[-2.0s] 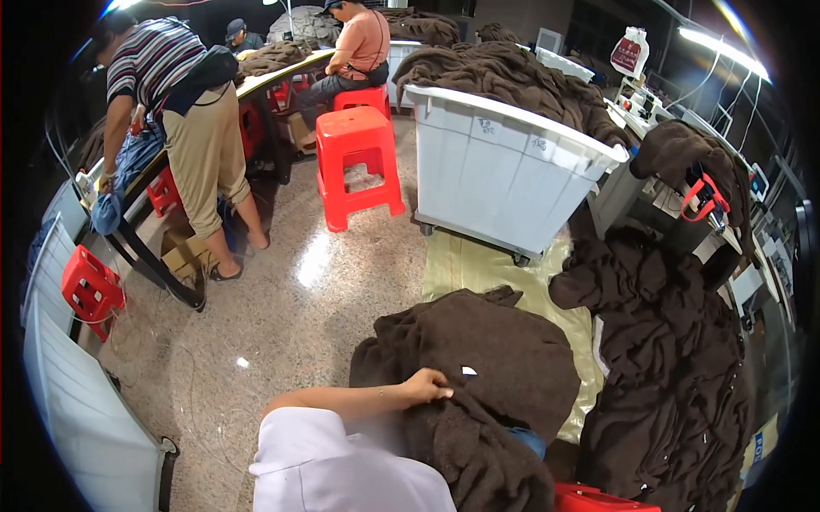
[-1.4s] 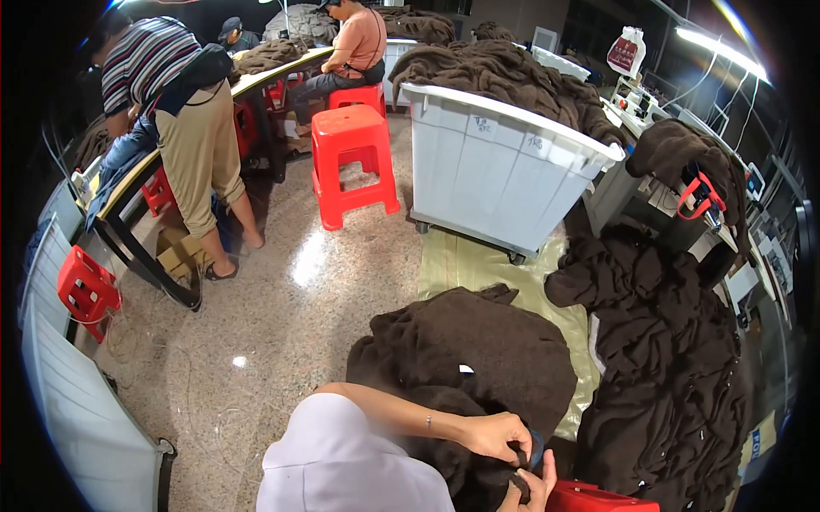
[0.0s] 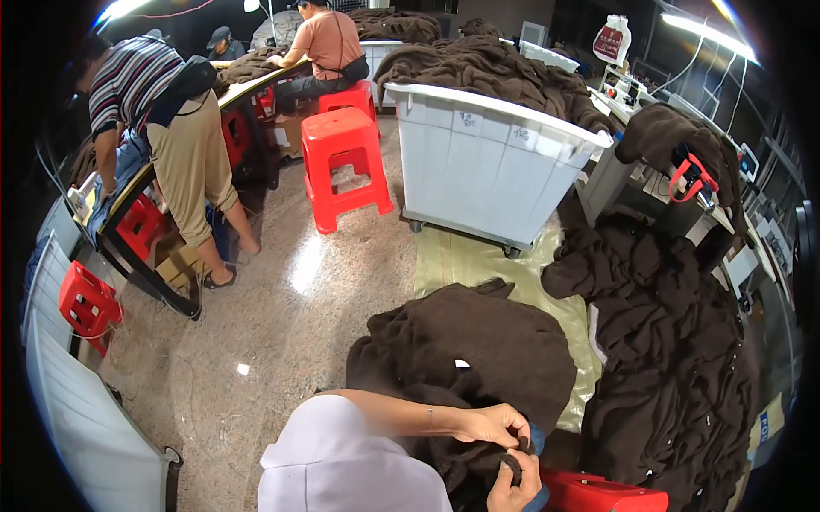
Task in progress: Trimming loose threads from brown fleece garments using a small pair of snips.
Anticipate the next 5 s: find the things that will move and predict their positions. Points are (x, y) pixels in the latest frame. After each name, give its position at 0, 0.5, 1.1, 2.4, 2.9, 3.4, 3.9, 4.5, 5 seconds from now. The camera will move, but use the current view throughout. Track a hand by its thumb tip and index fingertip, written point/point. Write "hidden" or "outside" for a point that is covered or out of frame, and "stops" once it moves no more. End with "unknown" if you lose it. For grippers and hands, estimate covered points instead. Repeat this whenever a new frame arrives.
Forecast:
brown fleece garment: (464, 463) (461, 462) (465, 474) outside outside (500, 509) (492, 509) outside outside
left hand: (515, 451)/(522, 450) (515, 441)/(517, 438) (523, 460)/(512, 462) outside (551, 484)/(545, 491) (529, 497)/(534, 494) (529, 496)/(537, 491) (538, 486)/(548, 488) (561, 478)/(561, 482)
right hand: (509, 460)/(512, 453) (499, 459)/(499, 451) (507, 478)/(524, 468) outside outside (549, 499)/(539, 504) (543, 500)/(535, 504) (536, 506)/(539, 508) outside

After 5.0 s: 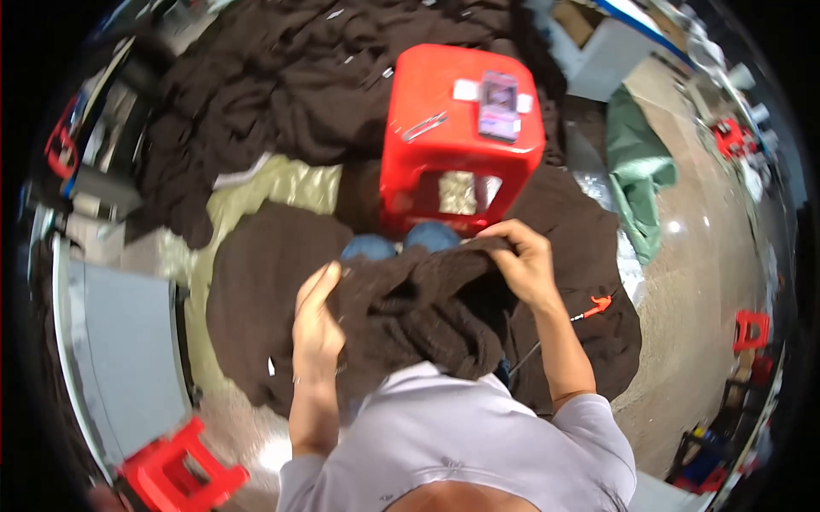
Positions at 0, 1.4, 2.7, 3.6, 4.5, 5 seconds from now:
brown fleece garment: (420, 311) (394, 339) (393, 336) (395, 336) (411, 327) (384, 335)
left hand: (334, 270)/(342, 263) (377, 305)/(376, 300) (379, 297)/(377, 290) (376, 297)/(372, 287) (345, 297)/(354, 291) (373, 302)/(369, 289)
right hand: (487, 251)/(481, 239) (396, 310)/(405, 305) (379, 284)/(386, 285) (376, 281)/(382, 282) (490, 272)/(484, 256) (406, 308)/(387, 302)

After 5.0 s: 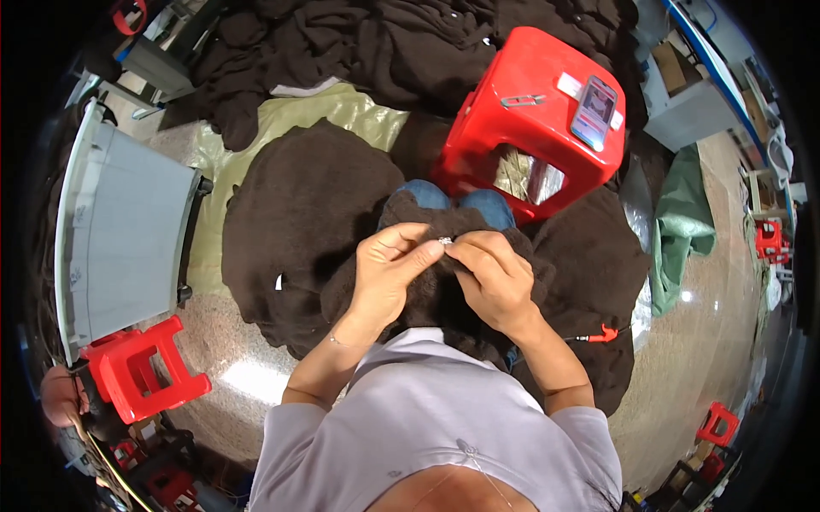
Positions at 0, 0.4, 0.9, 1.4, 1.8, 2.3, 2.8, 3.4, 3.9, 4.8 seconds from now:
brown fleece garment: (436, 284) (424, 307) (437, 305) (427, 294) (439, 293) (436, 291) (437, 290) (462, 280) (450, 289) (442, 305)
left hand: (435, 248)/(436, 233) (439, 260)/(439, 253) (407, 260)/(425, 235) (399, 239)/(406, 262) (415, 235)/(424, 244) (436, 250)/(434, 239) (405, 227)/(408, 216) (418, 229)/(430, 228) (447, 240)/(455, 238) (441, 271)/(439, 264)
right hand: (465, 265)/(457, 251) (462, 272)/(455, 261) (484, 243)/(476, 230) (506, 243)/(492, 216) (447, 228)/(450, 232) (441, 222)/(444, 225) (449, 248)/(456, 229) (546, 261)/(546, 242) (482, 272)/(478, 248) (464, 291)/(461, 277)

